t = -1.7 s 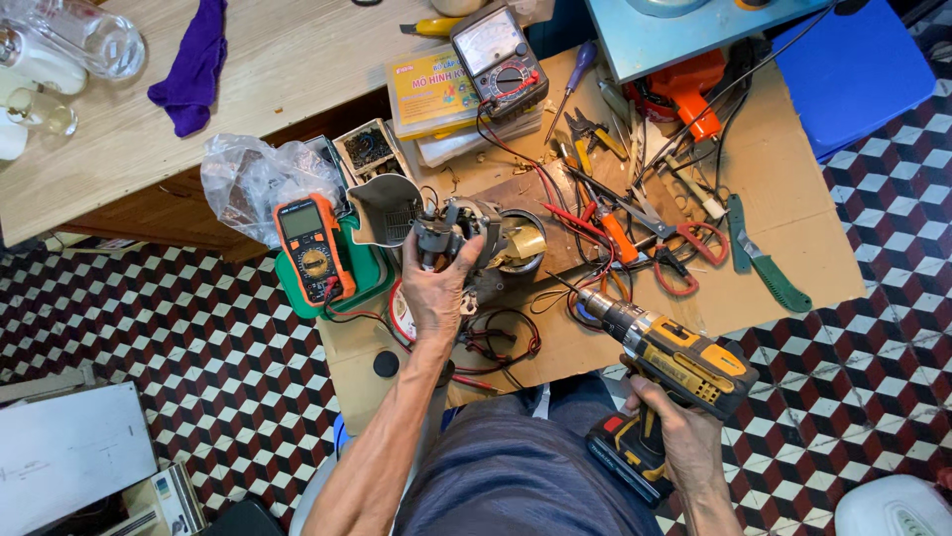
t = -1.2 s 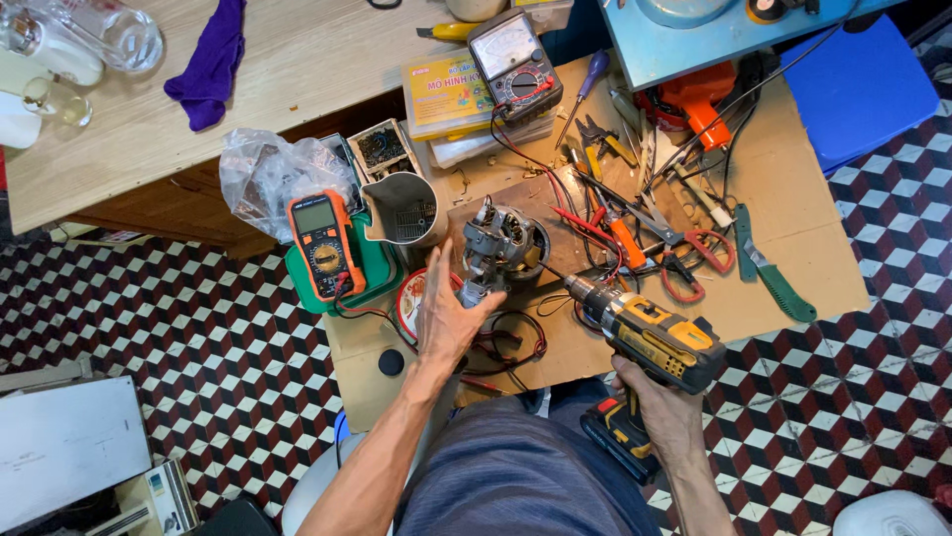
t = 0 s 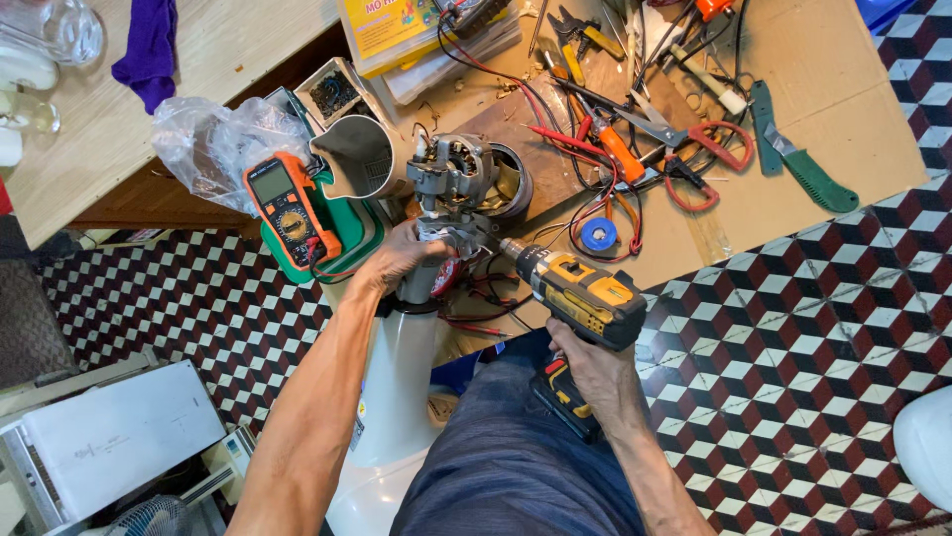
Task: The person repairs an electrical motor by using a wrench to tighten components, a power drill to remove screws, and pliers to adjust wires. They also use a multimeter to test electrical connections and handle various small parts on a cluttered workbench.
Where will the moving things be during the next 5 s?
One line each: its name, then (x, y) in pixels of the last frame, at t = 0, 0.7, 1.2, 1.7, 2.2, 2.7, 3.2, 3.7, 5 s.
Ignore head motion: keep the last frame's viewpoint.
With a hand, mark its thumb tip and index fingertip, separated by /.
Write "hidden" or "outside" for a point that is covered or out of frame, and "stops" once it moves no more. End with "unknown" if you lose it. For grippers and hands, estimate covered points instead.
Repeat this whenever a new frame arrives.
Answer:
yellow and black cordless drill: (583, 299) (577, 309) (577, 307) (562, 319) (579, 303) (579, 304) (692, 305) (738, 117) (703, 128)
white pedestal fan stand: (396, 384) (392, 383) (393, 385) (396, 379) (399, 383) (401, 383) (415, 392) (380, 425) (427, 427)
left hand: (447, 246)/(450, 235) (456, 239)/(457, 224) (462, 246)/(462, 233) (460, 232)/(448, 233) (465, 243)/(467, 236) (467, 244)/(469, 238) (490, 242)/(483, 236) (489, 249)/(460, 223) (508, 253)/(481, 224)
right hand: (552, 325)/(551, 323) (546, 334)/(549, 324) (544, 336)/(544, 330) (537, 350)/(539, 330) (541, 324)/(543, 318) (542, 328)/(542, 327) (647, 332)/(647, 312) (725, 136)/(707, 126) (529, 183)/(483, 140)

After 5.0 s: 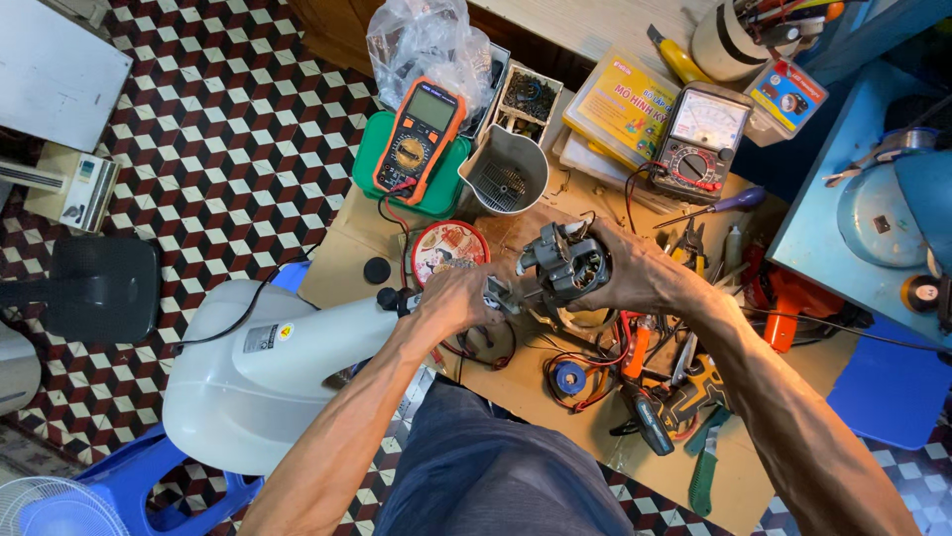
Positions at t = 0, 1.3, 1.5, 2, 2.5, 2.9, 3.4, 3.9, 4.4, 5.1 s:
grey electric fan motor: (568, 262) (571, 293) (554, 312) (556, 352) (598, 306) (568, 287) (583, 292) stops
white pedestal fan stand: (290, 357) (287, 353) (238, 360) (266, 345) (253, 354) stops
left hand: (497, 319)/(503, 277) (178, 340)/(134, 322) (110, 365)/(52, 358) (134, 361)/(92, 358) (107, 496)/(27, 478) (439, 373)/(431, 355) (499, 311)/(495, 293) (485, 317)/(497, 304) (511, 310)/(513, 301) (634, 370)/(624, 359)
right hand: (575, 310)/(577, 240) (588, 301)/(592, 284) (576, 316)/(573, 303) (580, 368)/(567, 336) (603, 307)/(604, 302) (563, 296)/(605, 299) (611, 371)/(635, 353) (580, 390)/(597, 373) (631, 411)/(651, 395) outside

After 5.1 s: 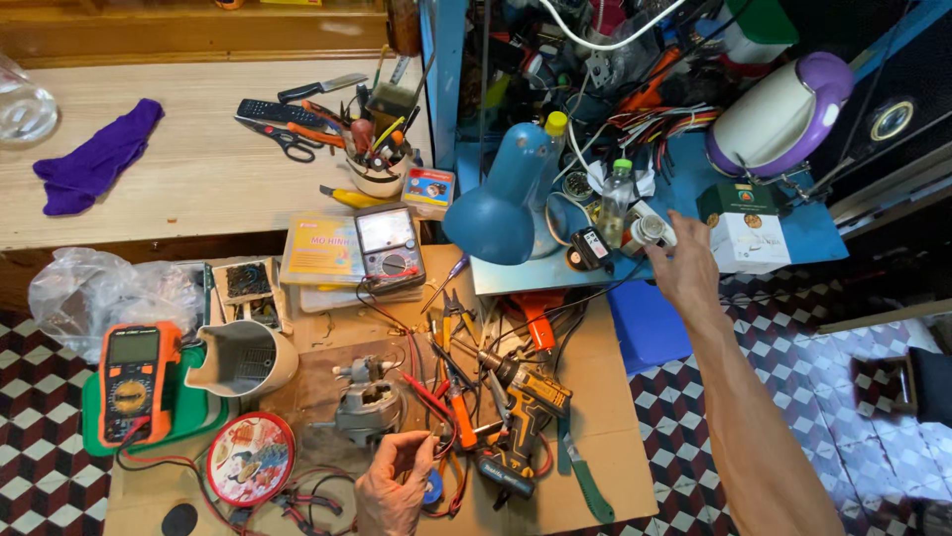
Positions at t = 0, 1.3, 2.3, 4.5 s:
small white lidded jar: (649, 229) (547, 348) (538, 351) hidden
left hand: (430, 442)/(422, 437) (548, 344)/(544, 332) (550, 373)/(525, 319) (250, 522)/(230, 526)
right hand: (653, 248)/(674, 215) (583, 314)/(567, 333) (584, 307)/(560, 328) (546, 369)/(561, 338)

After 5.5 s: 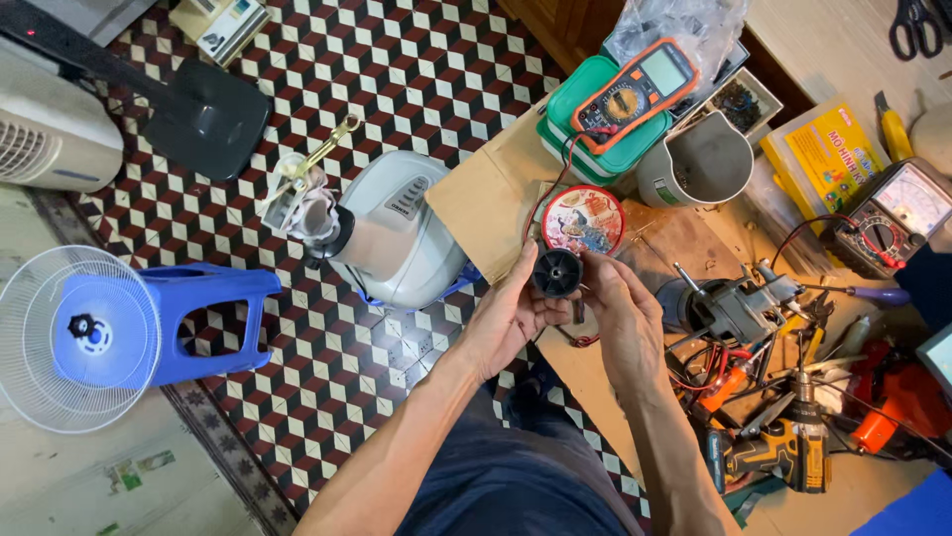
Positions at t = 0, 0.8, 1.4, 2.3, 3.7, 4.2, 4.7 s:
grey electric fan motor: (738, 310) (738, 310) (738, 310) (738, 310) (738, 310) (738, 310) (801, 305)
round black plastic knob: (556, 272) (643, 436) (724, 498) (750, 416) (636, 355) (748, 424) (776, 448)
left hand: (523, 246)/(563, 266) (581, 359)/(574, 370) (689, 367)/(670, 368) (703, 368)/(684, 330) (603, 333)/(596, 308) (756, 319)/(734, 267) (805, 352)/(815, 255)
right hand: (607, 271)/(582, 257) (682, 451)/(667, 436) (762, 520)/(752, 493) (807, 438)/(768, 390) (671, 355)/(642, 348) (805, 450)/(787, 421) (852, 489)/(816, 452)

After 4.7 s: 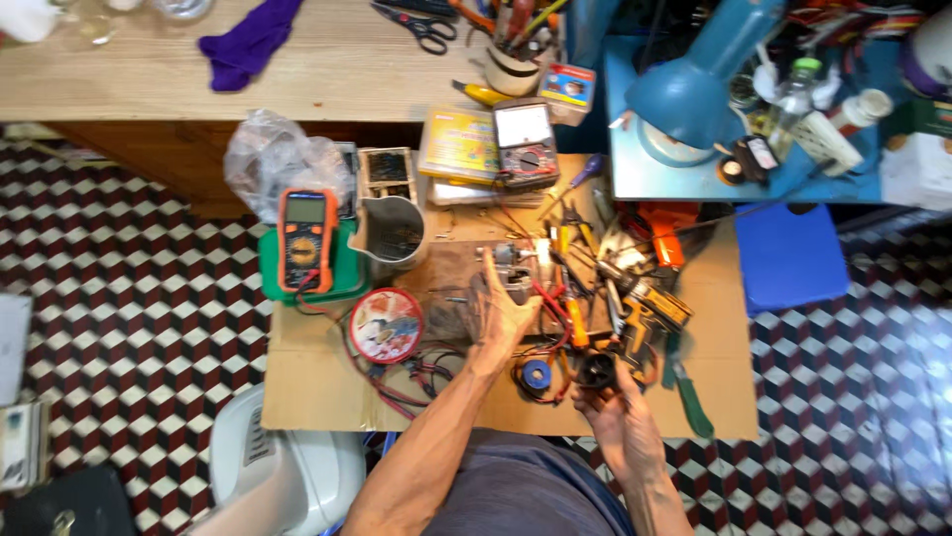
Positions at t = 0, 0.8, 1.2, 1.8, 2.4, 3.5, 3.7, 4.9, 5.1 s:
round black plastic knob: (595, 371) (527, 307) (477, 271) (470, 274) (452, 278) (406, 293) stops
grey slotted plastic motor cover: (388, 231) (388, 231) (381, 230) (386, 223) (387, 226) (393, 239) (393, 247) (396, 255) (400, 265)
blue solder wire spool: (535, 375) (535, 375) (535, 375) (535, 375) hidden hidden hidden (545, 352) (562, 334)
left hand: (541, 300)/(481, 247) (406, 271)/(377, 275) (378, 251)/(353, 255) (384, 248)/(352, 245) (383, 250)/(356, 248) (385, 269)/(361, 245) (385, 278)/(360, 254) (397, 285)/(373, 265) (397, 295)/(374, 273)
right hand: (625, 368)/(595, 361) (483, 293)/(484, 274) (435, 225)/(416, 224) (440, 220)/(420, 222) (400, 238)/(422, 206) (498, 367)/(507, 339) (543, 403)/(556, 385) (558, 341)/(558, 334) (574, 332)/(574, 317)

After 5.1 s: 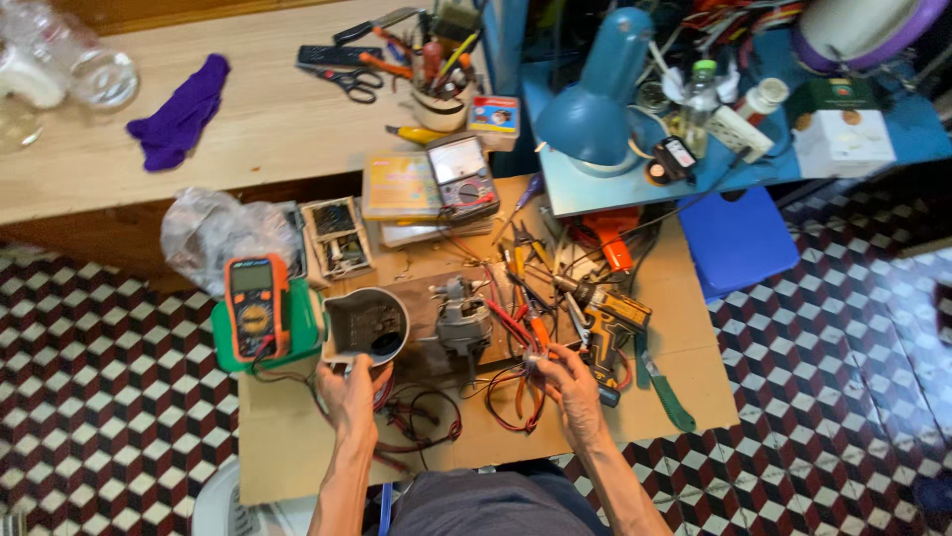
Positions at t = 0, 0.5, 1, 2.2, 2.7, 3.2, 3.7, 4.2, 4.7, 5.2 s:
grey slotted plastic motor cover: (364, 328) (360, 354) (340, 387) (377, 321) (364, 316) stops
blue solder wire spool: (537, 362) (499, 350) (480, 357) (478, 358) (455, 346) (525, 364) (600, 273) (573, 245) (574, 192) (565, 182)
left hand: (366, 359)/(339, 340) (353, 387)/(304, 372) (341, 419)/(302, 410) (356, 348)/(325, 348) (453, 363)/(444, 324) (531, 383)/(524, 332) (591, 266)/(593, 261) (602, 258)/(582, 224) (575, 243)/(544, 206) (331, 266)/(328, 262)
right hand: (546, 361)/(544, 345) (516, 341)/(498, 337) (500, 343)/(480, 346) (499, 341)/(485, 346) (488, 351)/(476, 345) (552, 321)/(552, 322) (616, 297)/(606, 308) (598, 244)/(586, 238) (570, 206)/(569, 189) (561, 223)/(575, 209)

